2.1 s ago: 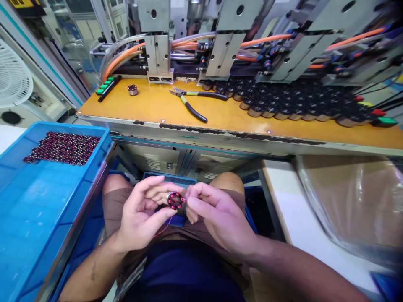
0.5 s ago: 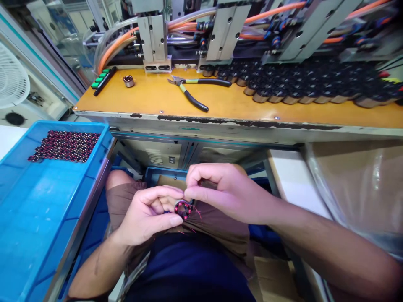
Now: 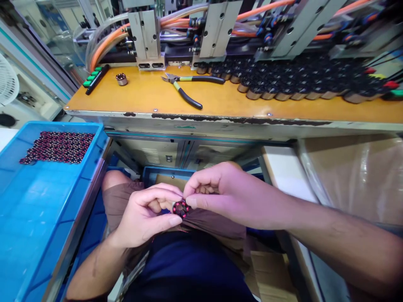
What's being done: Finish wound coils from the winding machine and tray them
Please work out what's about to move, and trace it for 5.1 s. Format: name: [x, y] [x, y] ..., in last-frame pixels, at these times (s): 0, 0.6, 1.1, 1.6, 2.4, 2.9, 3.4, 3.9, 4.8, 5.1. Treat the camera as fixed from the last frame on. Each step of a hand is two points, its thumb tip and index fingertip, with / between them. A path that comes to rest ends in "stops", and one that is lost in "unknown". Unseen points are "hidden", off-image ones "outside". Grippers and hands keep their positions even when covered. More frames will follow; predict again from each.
round coil with red windings: [181, 210] [181, 208] [177, 207] [175, 212] [177, 218] [178, 206] [177, 200] [182, 218] [220, 185] [227, 216]
left hand: [182, 222]/[183, 203] [181, 221]/[183, 201] [176, 221]/[179, 200] [178, 233]/[181, 202] [175, 233]/[185, 210] [183, 226]/[182, 191] [176, 228]/[175, 207] [169, 219]/[186, 210] [216, 211]/[217, 185] [224, 244]/[189, 211]
right hand: [187, 201]/[184, 210] [186, 199]/[187, 210] [188, 201]/[197, 216] [188, 209]/[190, 219] [191, 220]/[186, 218] [192, 204]/[187, 208] [193, 199]/[190, 206] [191, 214]/[191, 218] [238, 196]/[235, 190] [246, 207]/[239, 211]

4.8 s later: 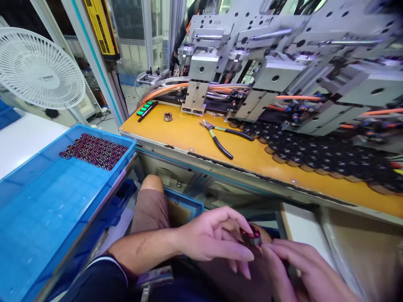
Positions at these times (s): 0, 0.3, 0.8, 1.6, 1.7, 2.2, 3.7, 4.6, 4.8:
round coil with red windings: [252, 236] [263, 270] outside [164, 288] [167, 268] [191, 243] [206, 248] [198, 246] [194, 245]
left hand: [251, 262]/[248, 235] [264, 297]/[225, 253] outside [160, 289]/[172, 276] [166, 281]/[169, 261] [192, 255]/[185, 235] [202, 260]/[212, 243] [196, 251]/[211, 246] [191, 255]/[204, 252]
right hand: [268, 252]/[265, 245] [282, 268]/[274, 269] outside [175, 301]/outside [184, 285]/outside [208, 240]/[211, 255] [210, 271]/[211, 259] [232, 272]/[217, 258] [212, 253]/[210, 259]

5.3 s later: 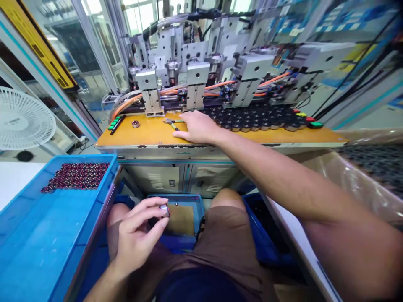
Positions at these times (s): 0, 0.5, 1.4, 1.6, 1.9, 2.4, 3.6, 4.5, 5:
round coil with red windings: [164, 211] [157, 206] [167, 209] [168, 209] [168, 208] [167, 211] [167, 214] [74, 239] [56, 202]
wire cutters with black and green handles: [177, 125] [201, 159] [196, 235] [196, 234] [197, 233] [205, 239] [199, 237] hidden hidden
left hand: [164, 219]/[168, 214] [160, 214]/[160, 208] [169, 217]/[169, 209] [170, 218]/[170, 209] [169, 218]/[169, 209] [170, 222]/[155, 214] [167, 226]/[156, 215] [74, 236]/[75, 230] [54, 198]/[52, 199]
right hand: [174, 132]/[179, 123] [205, 175]/[194, 159] [200, 256]/[182, 220] [198, 253]/[183, 220] [196, 248]/[181, 226] [211, 259]/[190, 222] [199, 257]/[185, 247] unknown

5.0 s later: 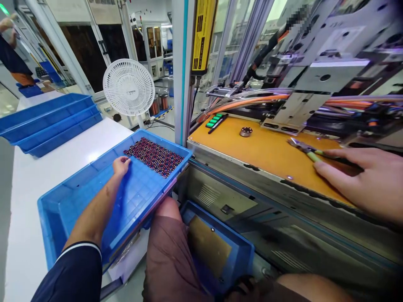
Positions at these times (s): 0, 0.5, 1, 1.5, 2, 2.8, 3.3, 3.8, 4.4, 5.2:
round coil with copper windings: [246, 132] [246, 132] [246, 132] [246, 132] [257, 120] [291, 290] outside outside outside outside
wire cutters with black and green handles: hidden [320, 155] [314, 152] [312, 147] [322, 141] [355, 158] stops
left hand: [129, 156]/[127, 156] [127, 154]/[123, 153] [128, 152]/[124, 151] [208, 132]/[203, 116] [277, 129]/[264, 99] outside/[321, 268] outside outside outside outside

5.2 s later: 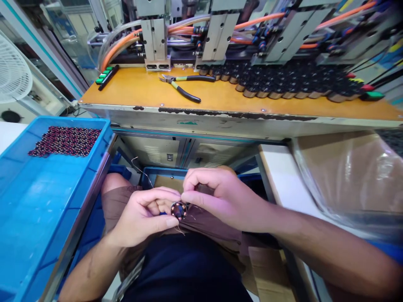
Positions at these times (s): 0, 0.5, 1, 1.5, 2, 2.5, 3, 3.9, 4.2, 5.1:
round coil with copper windings: [179, 211] [180, 212] [177, 212] [175, 215] [176, 217] [177, 211] [179, 200] [181, 195] [180, 211] [177, 206]
left hand: [179, 224]/[182, 200] [179, 225]/[182, 205] [182, 231]/[182, 202] [181, 239]/[181, 208] [177, 238]/[183, 209] [185, 229]/[184, 203] [178, 214]/[179, 196] [179, 225]/[179, 195] [154, 222]/[168, 201] [171, 205]/[181, 203]
right hand: [179, 196]/[189, 205] [188, 204]/[197, 219] [188, 209]/[198, 224] [195, 218]/[196, 219] [188, 222]/[187, 219] [190, 206]/[186, 210] [193, 202]/[189, 207] [191, 197]/[190, 200] [191, 207]/[189, 214] [188, 205]/[185, 210]

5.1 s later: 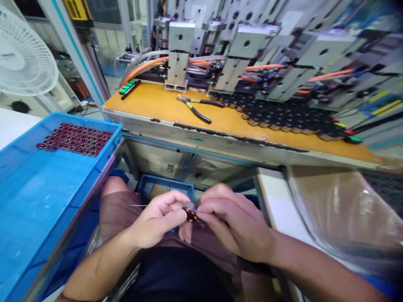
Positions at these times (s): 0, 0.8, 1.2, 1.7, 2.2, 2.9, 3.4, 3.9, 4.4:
round coil with copper windings: [190, 212] [192, 194] [191, 198] [191, 200] [195, 193] [196, 200] [194, 208] [181, 198] [161, 188]
wire cutters with black and green handles: [196, 106] [196, 106] [196, 106] [196, 106] [196, 106] [196, 106] [196, 106] [196, 106] [195, 116]
left hand: [186, 211]/[193, 211] [192, 210]/[187, 197] [191, 209]/[187, 193] [187, 206]/[188, 195] [196, 208]/[195, 187] [196, 211]/[198, 196] [191, 216]/[206, 205] [180, 211]/[190, 206] [161, 197]/[165, 191]
right hand: [205, 212]/[201, 216] [208, 195]/[209, 206] [203, 196]/[207, 209] [191, 207]/[188, 205] [197, 200]/[197, 195] [205, 204]/[204, 209] [225, 209]/[207, 206] [201, 142]/[205, 140] [196, 130]/[200, 117]

